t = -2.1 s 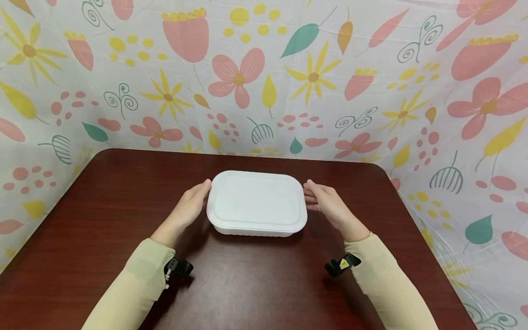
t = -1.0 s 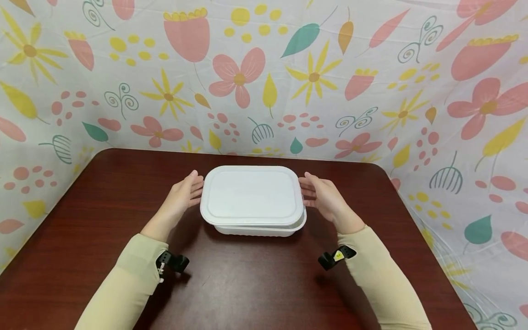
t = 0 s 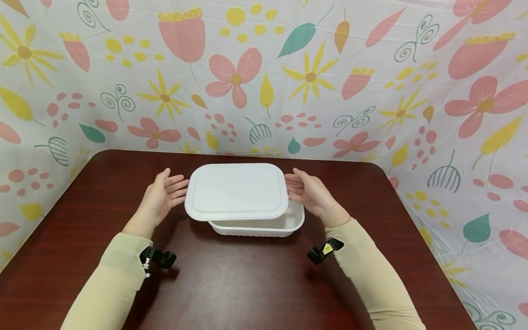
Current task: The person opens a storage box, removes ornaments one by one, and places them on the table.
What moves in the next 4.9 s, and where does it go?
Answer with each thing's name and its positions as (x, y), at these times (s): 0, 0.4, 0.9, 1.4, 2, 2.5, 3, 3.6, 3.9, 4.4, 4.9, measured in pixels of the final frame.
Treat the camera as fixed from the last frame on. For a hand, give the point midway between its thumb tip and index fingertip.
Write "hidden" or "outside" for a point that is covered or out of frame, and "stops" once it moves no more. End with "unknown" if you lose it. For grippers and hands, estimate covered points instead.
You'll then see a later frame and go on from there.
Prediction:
white plastic box lid: (237, 192) (227, 192) (212, 193) (198, 195) (182, 198) (171, 199) (159, 200) (148, 204) (143, 207) (142, 212) (143, 214)
left hand: (185, 172) (180, 178) (165, 183) (152, 187) (142, 191) (131, 190) unknown
right hand: (298, 173) (286, 175) (271, 174) (258, 174) (242, 177) (229, 180) (217, 186) (200, 191) (188, 199) (186, 208) (183, 209)

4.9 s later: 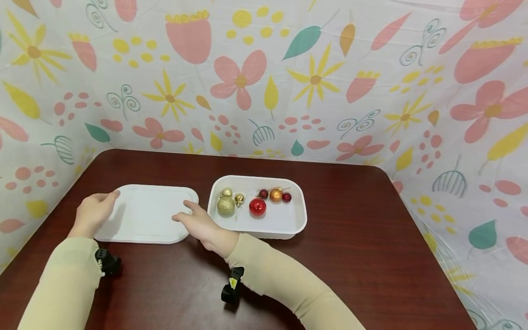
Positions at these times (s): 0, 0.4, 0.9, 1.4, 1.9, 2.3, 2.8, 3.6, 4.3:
left hand: (120, 193) (137, 187) (172, 184) (200, 187) (217, 192) (220, 194) (220, 198) stops
right hand: (186, 209) (188, 210) (211, 211) (235, 207) (253, 203) (261, 202) (262, 207) (267, 208) (272, 201)

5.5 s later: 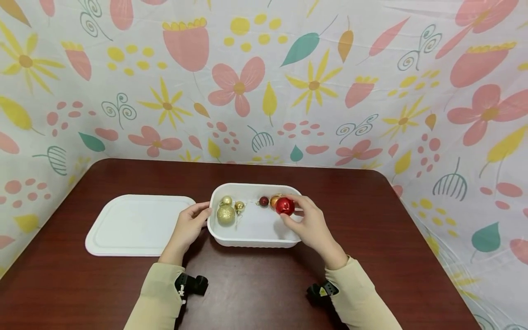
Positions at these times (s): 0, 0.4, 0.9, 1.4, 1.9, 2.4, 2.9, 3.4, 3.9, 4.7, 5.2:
large shiny red ball ornament: (285, 206) (294, 207) (308, 209) (326, 211) (335, 211) (338, 214) (337, 215) (336, 215) (334, 213) (333, 208) (333, 208)
right hand: (291, 206) (302, 207) (318, 207) (335, 208) (344, 211) (348, 213) (347, 215) (346, 215) (345, 212) (345, 208) (342, 206)

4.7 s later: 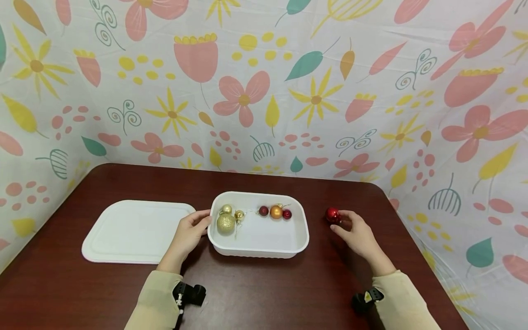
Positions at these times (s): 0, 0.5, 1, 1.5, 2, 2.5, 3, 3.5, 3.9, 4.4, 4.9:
right hand: (344, 218) (341, 216) (328, 211) (311, 211) (295, 210) (281, 213) (267, 214) (255, 216) (247, 217) (235, 219) (232, 222)

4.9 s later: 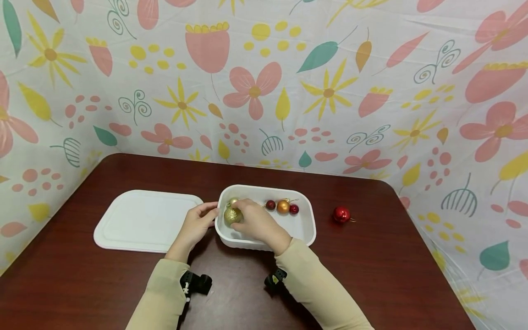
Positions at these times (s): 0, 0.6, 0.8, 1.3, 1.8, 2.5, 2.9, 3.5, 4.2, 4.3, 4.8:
large glittery gold ball ornament: (233, 216) (233, 218) (234, 217) (243, 217) (254, 216) (266, 215) (270, 212) (281, 206) (298, 199) (300, 198) (317, 194)
right hand: (240, 216) (240, 218) (240, 217) (251, 217) (263, 217) (274, 214) (278, 213) (289, 206) (307, 199) (310, 198) (328, 193)

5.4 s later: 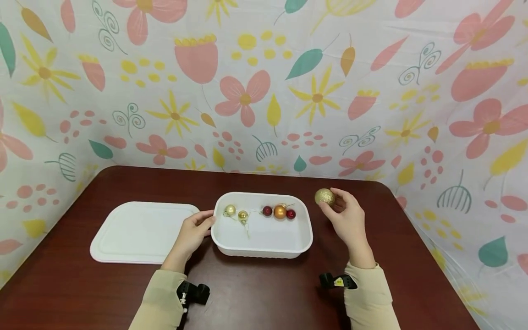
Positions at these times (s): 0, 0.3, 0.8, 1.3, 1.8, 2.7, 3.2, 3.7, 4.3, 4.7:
large glittery gold ball ornament: (324, 198) (334, 204) (351, 218) (357, 223) (359, 227) (347, 231) (338, 231) (345, 232) (353, 234) (359, 235)
right hand: (334, 195) (344, 202) (361, 215) (368, 222) (368, 226) (363, 227) (357, 223) (349, 216) (333, 215) (316, 214)

